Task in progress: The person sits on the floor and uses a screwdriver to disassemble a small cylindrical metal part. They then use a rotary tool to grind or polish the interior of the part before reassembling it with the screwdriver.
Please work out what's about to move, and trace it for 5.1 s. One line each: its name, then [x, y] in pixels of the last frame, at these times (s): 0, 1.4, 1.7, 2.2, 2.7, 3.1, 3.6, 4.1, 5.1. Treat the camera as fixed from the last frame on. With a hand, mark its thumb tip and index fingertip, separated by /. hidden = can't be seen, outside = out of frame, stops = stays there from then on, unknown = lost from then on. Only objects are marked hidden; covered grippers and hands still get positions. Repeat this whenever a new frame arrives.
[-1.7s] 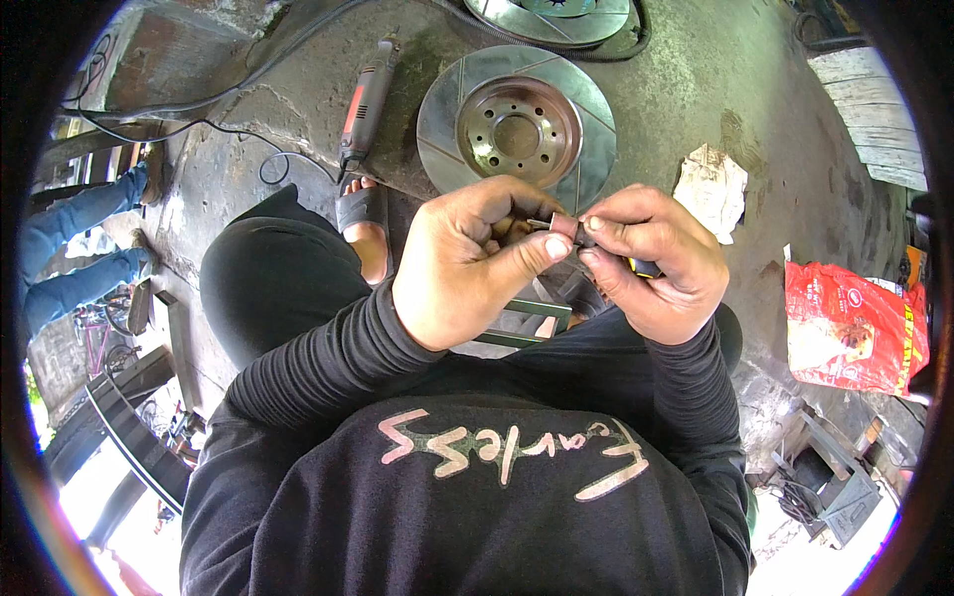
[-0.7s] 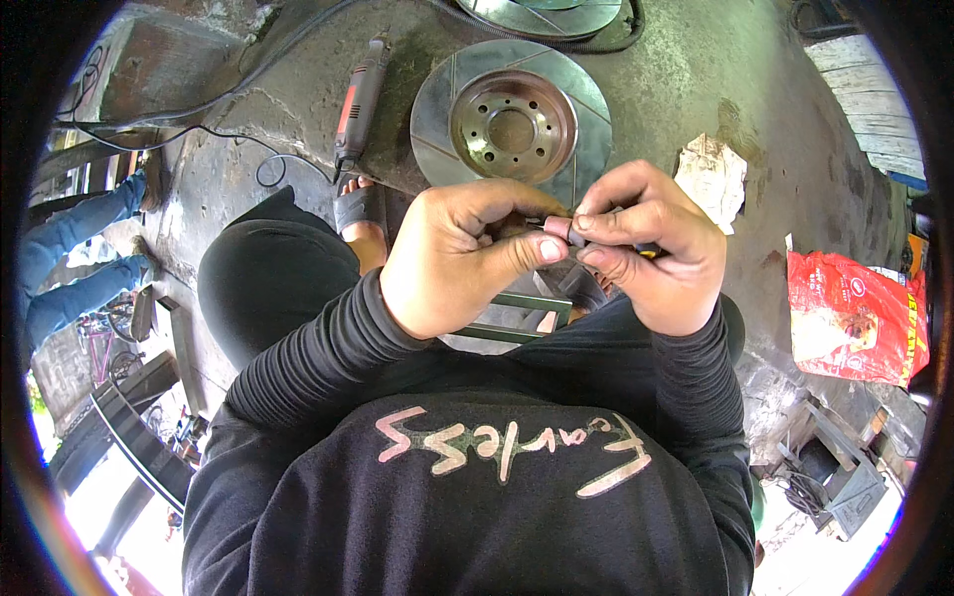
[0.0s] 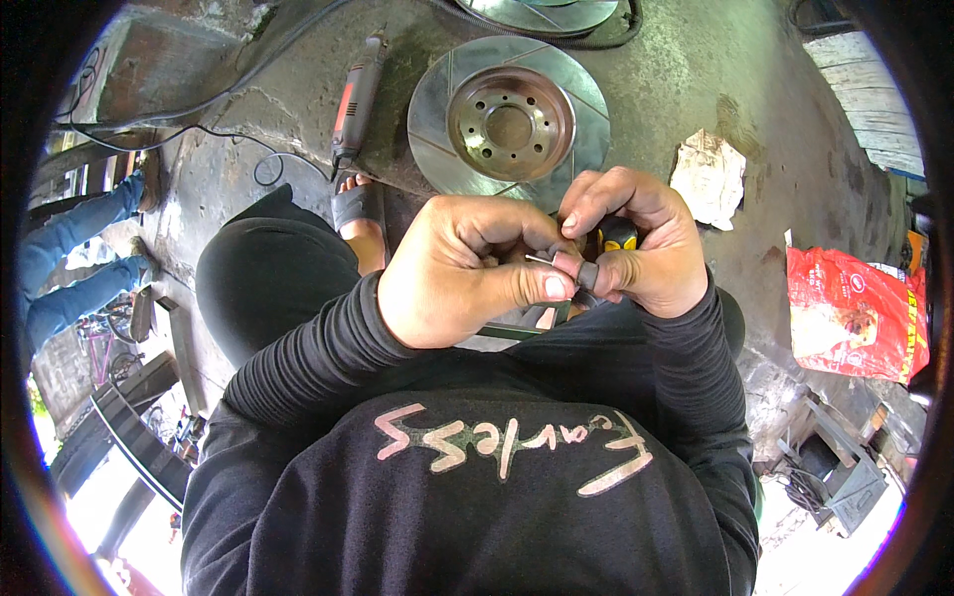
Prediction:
small pink cylindrical sanding drum on a metal shaft: [571, 268] [563, 211] [564, 214] [569, 228] [574, 214] [585, 231] [578, 235] [577, 234] [562, 242]
stubby yellow and black screwdriver: [617, 238] [629, 242] [631, 247] [631, 273] [638, 235] [623, 259] [605, 262] [608, 263] [625, 220]
left hand: [565, 291]/[565, 262] [548, 247]/[538, 182] [546, 240]/[544, 188] [547, 242]/[546, 205] [542, 231]/[528, 170] [539, 251]/[542, 204] [546, 246]/[539, 226] [547, 242]/[540, 221] [550, 270]/[540, 231]
right hand: [596, 295]/[579, 225] [565, 252]/[579, 181] [566, 241]/[581, 184] [572, 251]/[586, 211] [580, 228]/[589, 188] [607, 233]/[573, 201] [598, 230]/[562, 206] [602, 229]/[568, 202] [577, 239]/[559, 218]

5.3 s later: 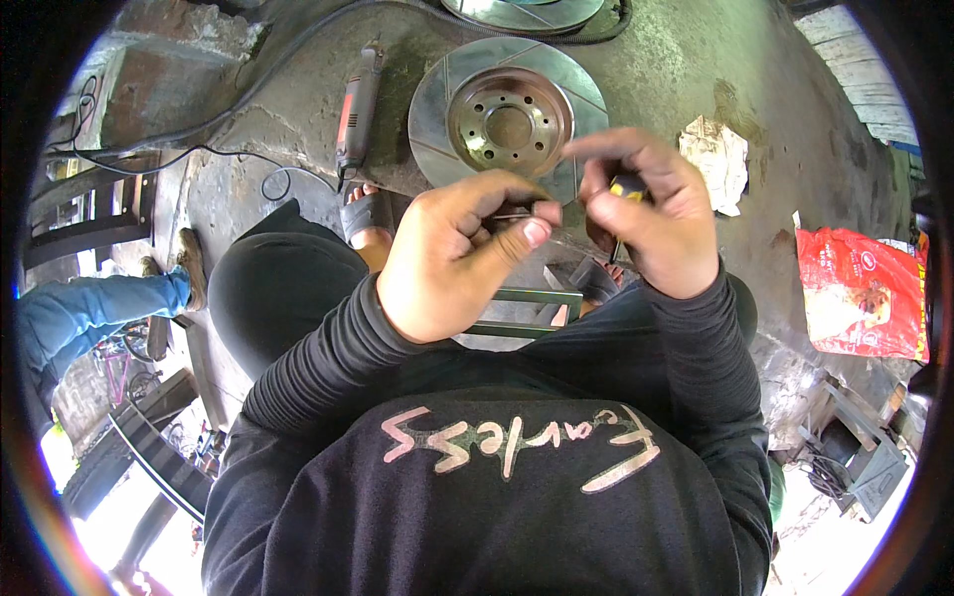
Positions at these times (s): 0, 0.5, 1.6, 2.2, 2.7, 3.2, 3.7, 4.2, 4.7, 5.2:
small pink cylindrical sanding drum on a metal shaft: [544, 215] [554, 215] [567, 230] [552, 222] [547, 215] [558, 228] [551, 220] [553, 221] [552, 219] [532, 211]
stubby yellow and black screwdriver: [626, 191] [680, 189] [658, 187] [638, 191] [648, 194] [644, 186] [641, 185] [647, 189] [648, 188] [648, 207]
left hand: [548, 229]/[544, 204] [532, 192]/[553, 229] [548, 209]/[561, 247] [537, 202]/[553, 233] [539, 208]/[549, 226] [550, 222]/[555, 237] [538, 207]/[552, 233] [542, 210]/[551, 230] [534, 206]/[554, 231] [500, 191]/[518, 234]
right hand: [606, 202]/[576, 160] [710, 200]/[708, 139] [676, 208]/[676, 148] [646, 216]/[646, 143] [669, 218]/[649, 146] [670, 193]/[657, 133] [661, 188]/[659, 151] [666, 202]/[667, 137] [676, 191]/[672, 129] [670, 245]/[684, 162]

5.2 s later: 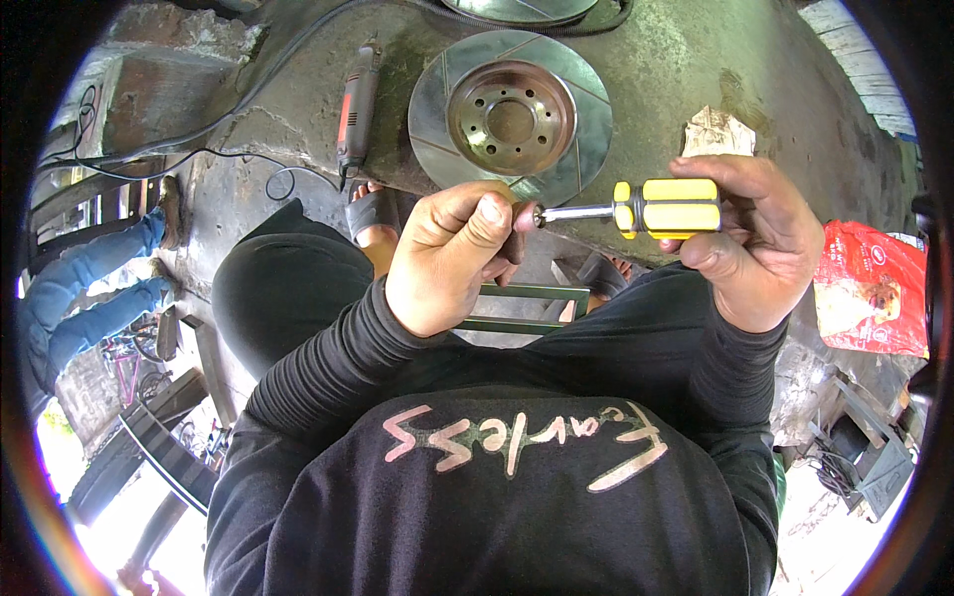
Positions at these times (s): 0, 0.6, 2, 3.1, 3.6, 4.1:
small pink cylindrical sanding drum on a metal shaft: [528, 216] [531, 215] [523, 213] [510, 199] [515, 208] [521, 217]
stubby yellow and black screwdriver: [648, 210] [651, 200] [647, 212] [681, 163] [657, 209] [656, 207]
left hand: [492, 197]/[515, 240] [499, 199]/[518, 240] [489, 198]/[525, 224] [475, 186]/[514, 217] [479, 178]/[503, 234] [486, 186]/[514, 244]
right hand: [671, 251]/[686, 161] [720, 220]/[705, 136] [671, 235]/[697, 207] [728, 183]/[708, 130] [701, 243]/[708, 154] [702, 244]/[702, 152]

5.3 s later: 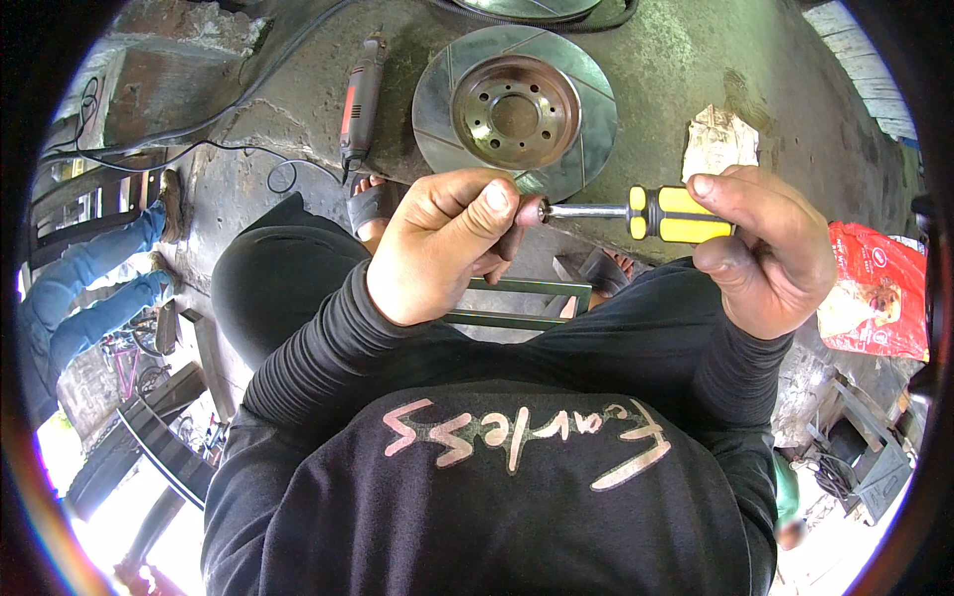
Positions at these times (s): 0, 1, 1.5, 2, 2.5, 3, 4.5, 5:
small pink cylindrical sanding drum on a metal shaft: [531, 212] [522, 204] [531, 178] [551, 207] [553, 232] [556, 237] [554, 520] [566, 495]
stubby yellow and black screwdriver: [663, 213] [649, 208] [658, 159] [690, 188] [685, 217] [691, 227] outside [671, 591]
left hand: [500, 181]/[533, 226] [492, 189]/[522, 219] [500, 169]/[540, 191] [541, 222]/[552, 223] [547, 235]/[545, 244] [548, 242]/[547, 250] [546, 532]/[551, 514] [551, 501]/[545, 491]
right hand: [687, 281]/[703, 177] [669, 244]/[691, 173] [707, 178]/[689, 119] [740, 209]/[719, 129] [724, 260]/[706, 176] [725, 268]/[714, 183] outside/[738, 592] outside/[757, 555]

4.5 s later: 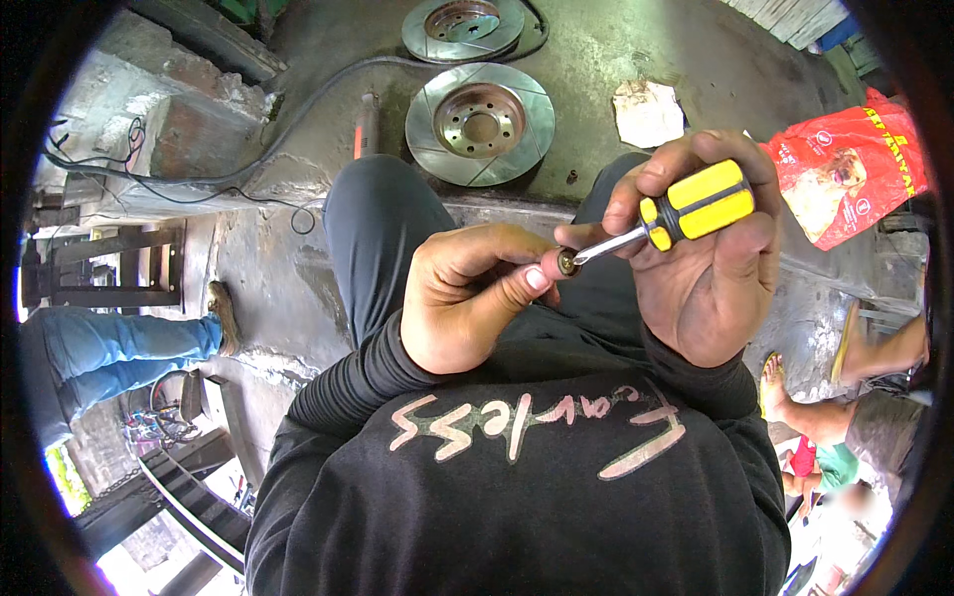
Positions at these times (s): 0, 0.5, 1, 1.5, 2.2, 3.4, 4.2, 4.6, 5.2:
small pink cylindrical sanding drum on a metal shaft: [558, 264] [563, 254] [545, 244] [534, 241] [520, 230] [535, 246] [537, 258] [529, 245] [499, 227]
stubby yellow and black screwdriver: [680, 213] [675, 203] [644, 194] [634, 199] [631, 193] [625, 176] [626, 196] [627, 190] [611, 177]
left hand: [555, 277]/[554, 265] [551, 259]/[545, 259] [526, 251]/[532, 241] [515, 249]/[519, 241] [510, 235]/[509, 229] [528, 249]/[529, 254] [532, 256]/[529, 267] [519, 252]/[522, 251] [489, 230]/[481, 223]
right hand: [778, 239]/[698, 126] [758, 232]/[690, 118] [676, 239]/[689, 112] [661, 244]/[663, 126] [643, 212]/[662, 149] [679, 199]/[645, 91] [655, 222]/[632, 128] [650, 211]/[639, 118] [633, 181]/[631, 120]

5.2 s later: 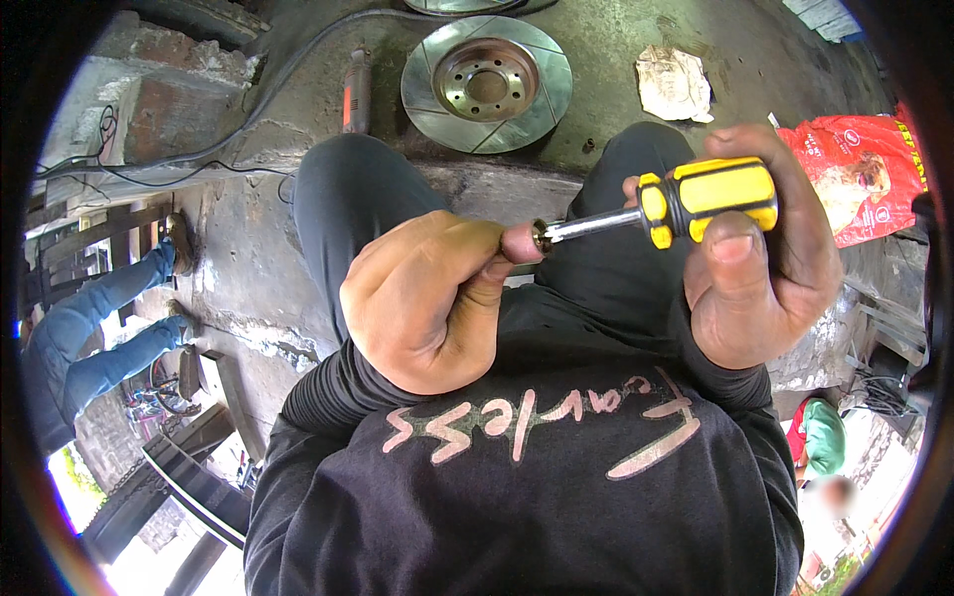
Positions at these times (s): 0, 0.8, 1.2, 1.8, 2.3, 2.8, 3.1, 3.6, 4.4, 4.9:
small pink cylindrical sanding drum on a metal shaft: [523, 243] [559, 276] [560, 269] [522, 244] [513, 235] [554, 270] [556, 271] [560, 273] [554, 267] [539, 264]
stubby yellow and black screwdriver: [684, 206] [710, 216] [703, 209] [692, 202] [685, 186] [719, 207] [709, 208] [711, 211] [704, 221] [701, 221]
left hand: [510, 243]/[501, 239] [544, 282]/[544, 281] [550, 276]/[544, 280] [505, 247]/[495, 242] [501, 241]/[497, 232] [543, 277]/[544, 277] [549, 281]/[543, 279] [543, 273]/[557, 287] [547, 275]/[544, 277] [530, 269]/[522, 264]
right hand: [724, 232]/[710, 124] [767, 262]/[752, 99] [753, 274]/[728, 99] [743, 238]/[721, 98] [764, 206]/[709, 104] [775, 277]/[757, 81] [757, 292]/[739, 100] [757, 280]/[741, 97] [723, 276]/[713, 125] [722, 269]/[712, 121]

